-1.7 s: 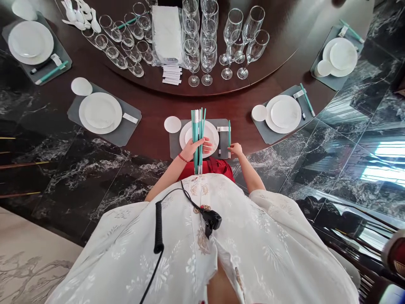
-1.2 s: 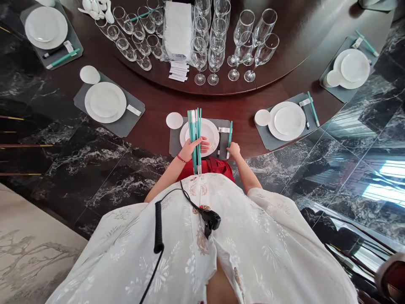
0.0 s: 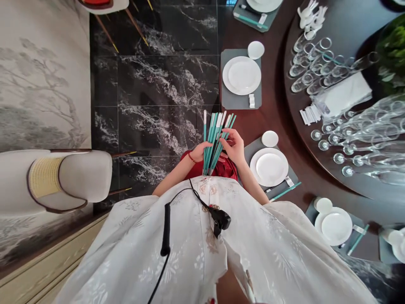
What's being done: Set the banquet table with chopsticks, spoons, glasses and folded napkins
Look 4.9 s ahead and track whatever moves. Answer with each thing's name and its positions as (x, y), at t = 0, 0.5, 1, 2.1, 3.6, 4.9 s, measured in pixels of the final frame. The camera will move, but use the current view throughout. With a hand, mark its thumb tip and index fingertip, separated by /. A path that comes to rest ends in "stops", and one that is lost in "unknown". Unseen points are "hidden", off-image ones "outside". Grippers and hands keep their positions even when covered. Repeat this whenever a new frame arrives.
bundle of teal chopsticks: (214, 142) (198, 116) (237, 172) (309, 185) (317, 185) (303, 191)
black-handled serving spoon: hidden hidden hidden (272, 190) (272, 181) (271, 181)
left hand: (215, 145)/(222, 148) (202, 123)/(204, 122) (241, 174)/(239, 170) (322, 188)/(316, 186) (325, 189)/(320, 189) (310, 199)/(305, 195)
right hand: (221, 139)/(220, 133) (196, 110)/(198, 106) (239, 170)/(242, 165) (270, 184)/(269, 181) (270, 177)/(271, 178) (295, 227)/(286, 218)

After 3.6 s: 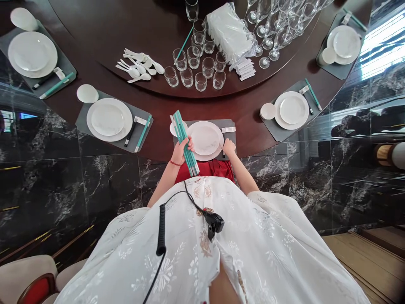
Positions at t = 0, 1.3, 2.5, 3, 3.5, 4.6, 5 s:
bundle of teal chopsticks: (185, 143) (199, 146) (209, 154) (206, 157) (202, 160) (150, 94) (164, 62)
pair of teal chopsticks: hidden (246, 146) (231, 137) stops
left hand: (190, 135)/(191, 138) (206, 139)/(208, 139) (212, 145)/(213, 142) (208, 148)/(210, 145) (203, 151)/(204, 149) (156, 97)/(156, 100) (168, 66)/(167, 68)
right hand: (221, 145)/(224, 142) (243, 147)/(243, 148) (232, 144)/(232, 143) (234, 133)/(234, 133) (235, 129)/(234, 130) (181, 138)/(184, 142) (195, 135)/(199, 141)

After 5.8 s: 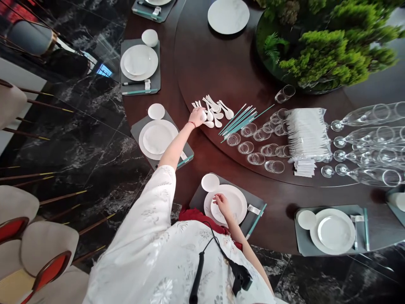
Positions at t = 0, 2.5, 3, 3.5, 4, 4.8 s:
bunch of white ceramic spoons: (208, 111) (226, 207) (215, 228) (189, 180) (177, 150) (188, 124)
left hand: (204, 119)/(206, 111) (230, 213)/(228, 216) (223, 240)/(220, 228) (196, 186)/(198, 184) (179, 159)/(185, 158) (194, 126)/(197, 130)
right hand: (215, 194)/(215, 197) (220, 212)/(227, 205) (212, 233)/(214, 233) (202, 182)/(203, 176) (177, 150)/(179, 148) (185, 134)/(194, 127)

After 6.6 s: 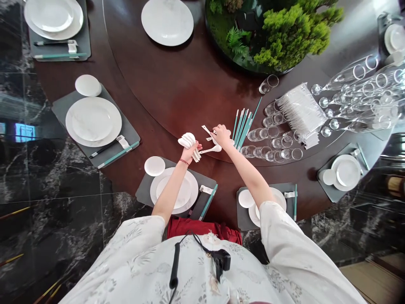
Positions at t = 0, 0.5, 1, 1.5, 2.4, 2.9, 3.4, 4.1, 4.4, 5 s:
bunch of white ceramic spoons: (189, 144) (189, 149) (184, 152) (182, 158) (194, 156) (198, 156) (199, 159) (202, 151) (199, 152) (193, 151)
left hand: (200, 141)/(197, 142) (198, 144)/(196, 146) (194, 147)/(192, 149) (194, 154)/(191, 155) (203, 157)/(203, 155) (208, 158)/(207, 156) (207, 157)/(208, 158) (210, 150)/(214, 150) (209, 151)/(208, 152) (204, 149)/(202, 152)
right hand: (213, 132)/(213, 132) (205, 133)/(204, 133) (200, 136)/(198, 136) (205, 151)/(204, 152) (199, 163)/(200, 163) (206, 154)/(210, 154) (233, 148)/(222, 152) (216, 158)/(212, 149) (209, 162)/(204, 156) (218, 141)/(217, 140)

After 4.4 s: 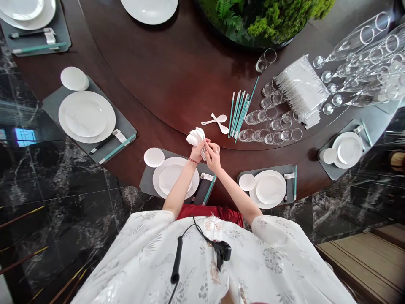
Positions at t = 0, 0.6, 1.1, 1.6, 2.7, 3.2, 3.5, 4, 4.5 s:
bunch of white ceramic spoons: (197, 139) (190, 139) (183, 149) (201, 176) (249, 208) (249, 210) (246, 214) (242, 220) (228, 225)
two white ceramic spoons: (218, 121) (216, 121) (210, 132) (217, 185) hidden hidden hidden hidden hidden
left hand: (207, 138)/(206, 140) (201, 137)/(200, 140) (194, 145)/(191, 150) (215, 180)/(210, 178) (262, 209)/(251, 206) (262, 210)/(251, 208) unknown
right hand: (207, 149)/(202, 144) (216, 127)/(214, 127) (206, 133)/(205, 137) (211, 189)/(207, 187) (289, 185)/(287, 183) (287, 181)/(287, 182) (288, 182)/(290, 184) (291, 183)/(290, 183) (237, 221)/(238, 221)

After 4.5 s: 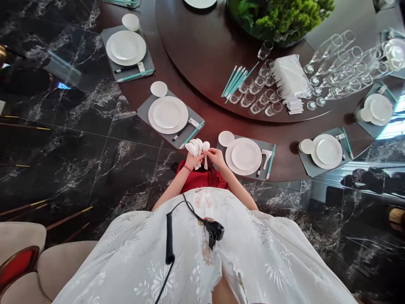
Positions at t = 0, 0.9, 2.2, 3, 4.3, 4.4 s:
bunch of white ceramic spoons: (194, 149) (97, 140) (82, 68) (95, 67) (28, 9) (29, 10)
white ceramic spoon: (206, 150) hidden (199, 131) (190, 127) stops
left hand: (208, 155)/(203, 154) (113, 139)/(111, 142) (89, 74)/(96, 81) (101, 71)/(113, 78) (34, 11)/(50, 26) (34, 11)/(50, 26)

